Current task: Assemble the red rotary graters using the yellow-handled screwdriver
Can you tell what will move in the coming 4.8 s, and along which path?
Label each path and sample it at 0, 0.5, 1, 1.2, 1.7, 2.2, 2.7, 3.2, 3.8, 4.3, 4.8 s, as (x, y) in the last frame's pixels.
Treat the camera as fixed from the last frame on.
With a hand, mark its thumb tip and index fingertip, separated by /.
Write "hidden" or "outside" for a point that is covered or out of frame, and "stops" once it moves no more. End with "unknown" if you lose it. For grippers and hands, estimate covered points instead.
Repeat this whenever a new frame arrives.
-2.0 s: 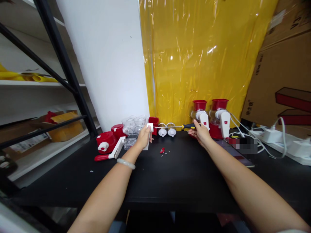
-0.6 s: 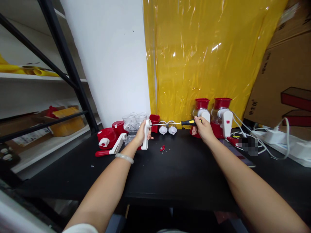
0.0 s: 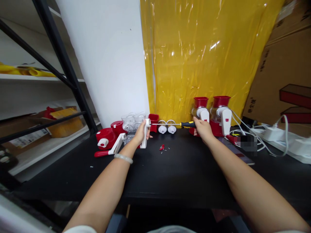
right hand: (192, 117)/(193, 125) (195, 118)/(192, 124) (194, 121)/(195, 120) (191, 120)/(194, 121) (191, 118)/(192, 124) (191, 119)/(192, 119) (189, 118)/(190, 124) (192, 120)/(192, 129) (192, 121)/(189, 122) (189, 120)/(190, 121) (192, 119)/(191, 124)

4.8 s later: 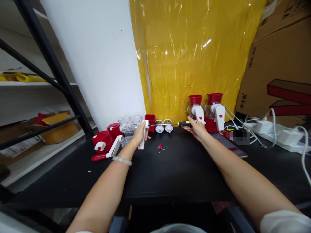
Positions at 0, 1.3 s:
yellow and black screwdriver: (177, 124) (186, 120)
right hand: (187, 117)/(187, 122) (200, 112)/(198, 117)

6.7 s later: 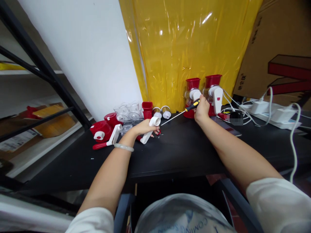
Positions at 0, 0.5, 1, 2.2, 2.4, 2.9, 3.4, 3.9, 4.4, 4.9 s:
yellow and black screwdriver: (185, 111) (186, 109) (188, 103) (184, 103) stops
white crank arm with red grip: (150, 129) (149, 129) (146, 124) (140, 113) (140, 113) (141, 114) (142, 115) (143, 114) (145, 113) (147, 115)
left hand: (161, 130)/(159, 128) (160, 129)/(158, 127) (155, 120)/(151, 119) (156, 114)/(142, 109) (154, 113)/(140, 110) (153, 114)/(141, 110) (154, 115)/(143, 110) (153, 115)/(143, 109) (155, 115)/(146, 109) (150, 112)/(149, 110)
right hand: (202, 92)/(199, 100) (204, 91)/(200, 99) (210, 90)/(205, 97) (210, 85)/(202, 96) (210, 85)/(202, 96) (209, 86)/(201, 96) (208, 86)/(202, 95) (207, 88)/(203, 96) (206, 90)/(200, 96) (205, 94)/(197, 96)

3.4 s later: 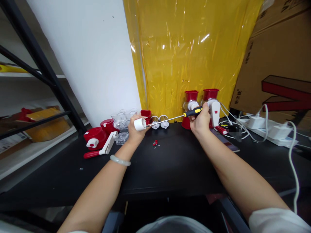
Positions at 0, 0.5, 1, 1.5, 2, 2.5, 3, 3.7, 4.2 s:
white crank arm with red grip: (139, 124) (141, 124) (143, 122) (144, 124) (145, 130) (144, 133) stops
left hand: (152, 126)/(141, 119) (151, 125)/(141, 119) (153, 125)/(144, 118) (148, 122)/(147, 120) (147, 118)/(147, 124) (148, 118)/(149, 126) (149, 118)/(149, 123) stops
right hand: (206, 100)/(200, 108) (206, 102)/(201, 109) (204, 103)/(199, 109) (203, 107)/(196, 109) (198, 107)/(197, 111) (199, 111)/(192, 112) (195, 113)/(192, 112) (197, 113)/(192, 112) (192, 110)/(192, 112)

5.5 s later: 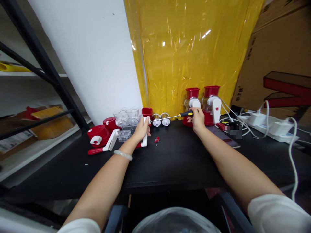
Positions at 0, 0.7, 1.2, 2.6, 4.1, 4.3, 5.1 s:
left hand: (149, 117)/(149, 121) (148, 117)/(149, 121) (148, 117)/(149, 121) (147, 117)/(148, 122) (146, 117)/(148, 124) (145, 116)/(149, 125) (141, 115)/(149, 125)

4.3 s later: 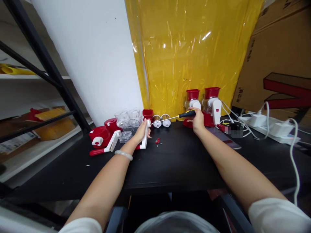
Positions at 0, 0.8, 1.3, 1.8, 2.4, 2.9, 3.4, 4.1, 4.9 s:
right hand: (195, 108)/(189, 109) (190, 106)/(189, 110) (194, 109)/(191, 108) (192, 105)/(192, 109) (193, 107)/(193, 107) (192, 104)/(193, 108) (195, 107)/(189, 108) (190, 110)/(188, 114) (186, 110)/(186, 116)

